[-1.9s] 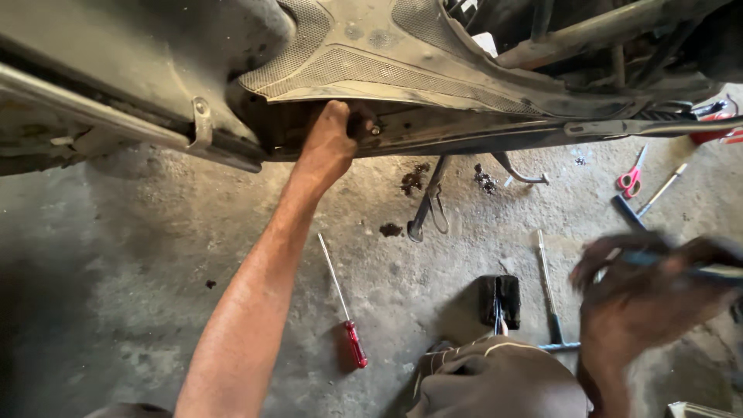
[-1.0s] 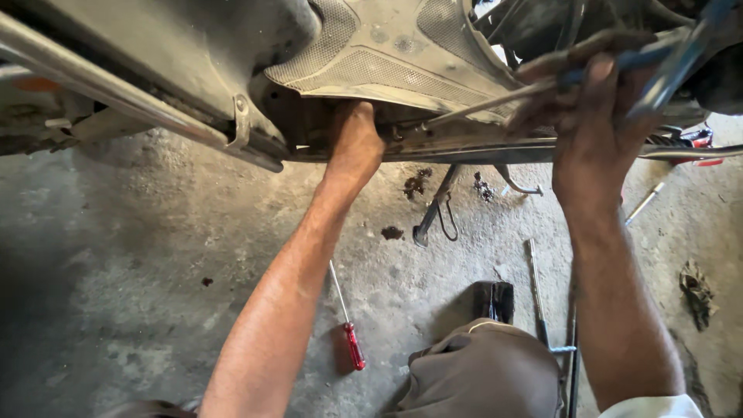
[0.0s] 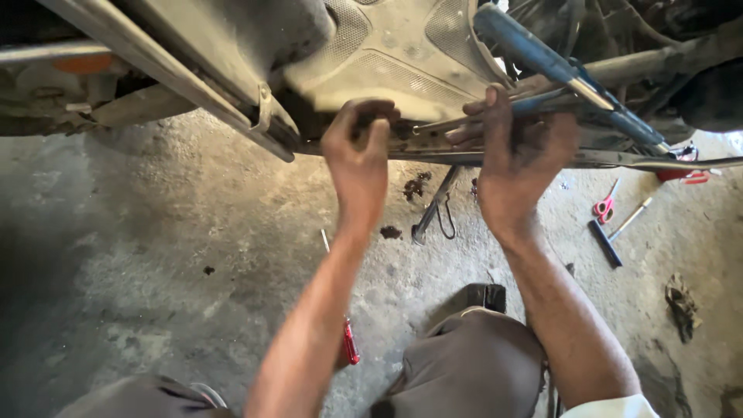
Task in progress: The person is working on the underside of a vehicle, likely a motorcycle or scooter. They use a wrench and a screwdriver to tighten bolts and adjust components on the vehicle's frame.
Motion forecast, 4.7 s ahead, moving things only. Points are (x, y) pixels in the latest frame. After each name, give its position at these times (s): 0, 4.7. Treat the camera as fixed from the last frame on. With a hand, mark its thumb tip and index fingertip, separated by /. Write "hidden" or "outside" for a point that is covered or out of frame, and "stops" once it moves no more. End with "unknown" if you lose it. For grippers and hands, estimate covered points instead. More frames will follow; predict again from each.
blue T-handle socket wrench: (528, 104) (551, 38)
rubber scooter floor mat: (389, 49) (371, 53)
left hand: (384, 119)/(387, 102) outside/(489, 22)
right hand: (495, 95)/(506, 93) (576, 76)/(605, 63)

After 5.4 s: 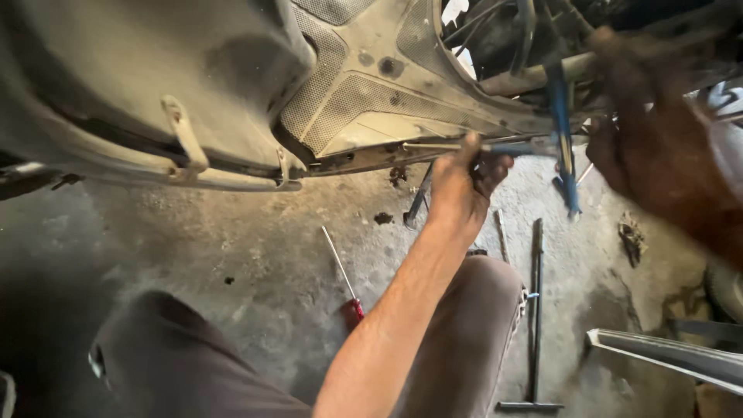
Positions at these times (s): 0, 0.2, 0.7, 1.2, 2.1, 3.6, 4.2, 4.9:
blue T-handle socket wrench: (497, 149) (496, 164) (489, 154) (494, 164) (480, 150) (388, 179) (409, 187) (369, 200)
left hand: (471, 135)/(490, 145) (477, 143)/(488, 158) (462, 134)/(467, 151) (448, 142)/(457, 155) (429, 130)/(432, 142) (434, 190)/(416, 189) (517, 150)/(472, 153) (455, 162)/(434, 142)
right hand: (569, 120)/(578, 90) (535, 147)/(534, 131) (514, 128)/(504, 187) (576, 194)/(555, 138) (538, 165)/(549, 178) (379, 174)/(367, 195) (381, 167)/(383, 180) (385, 173)/(368, 197)

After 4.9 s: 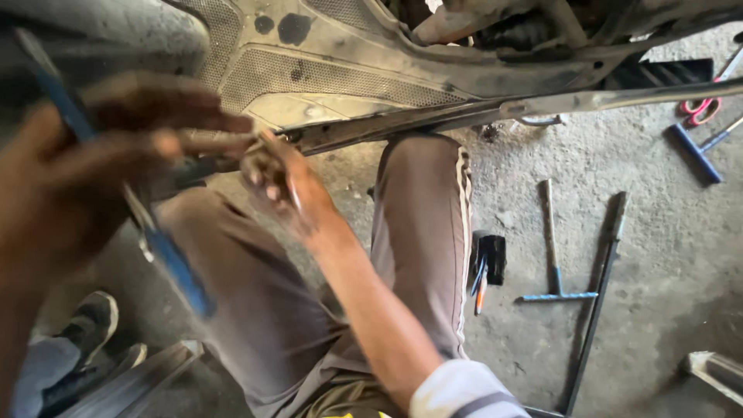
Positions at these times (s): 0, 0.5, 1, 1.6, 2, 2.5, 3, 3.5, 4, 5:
blue T-handle socket wrench: (163, 176) (184, 192) (185, 138) (128, 119) (227, 120) (183, 152) (248, 113) (182, 67) (186, 74) (567, 267)
left hand: (169, 144)/(197, 114) (181, 216)/(180, 207) (241, 135)/(219, 76) (189, 113)/(173, 46) (126, 100)/(130, 43) (129, 63)/(170, 88) (247, 101)/(242, 94) (212, 68)/(209, 77) (219, 98)/(190, 95) (297, 141)/(300, 133)
right hand: (274, 139)/(264, 164) (255, 137)/(245, 148) (276, 128)/(257, 135) (282, 138)/(260, 150) (333, 231)/(332, 231) (334, 181)/(341, 161) (252, 122)/(235, 108) (259, 119)/(262, 116) (273, 131)/(249, 109) (468, 226)/(463, 214)

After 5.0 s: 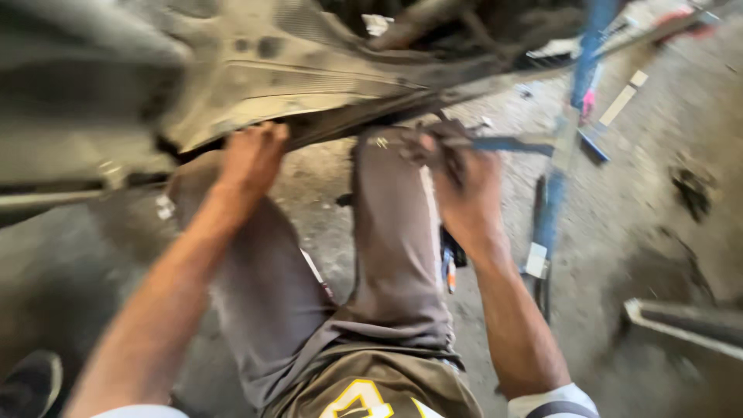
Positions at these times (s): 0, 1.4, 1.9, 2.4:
blue T-handle socket wrench: (499, 144) (525, 321) (504, 298) (504, 298)
left hand: (272, 142)/(273, 136) (253, 142)/(256, 134) (331, 169)/(311, 184) unknown
right hand: (428, 141)/(423, 140) (512, 317)/(506, 323) (500, 312)/(501, 316) (488, 173)/(489, 172)

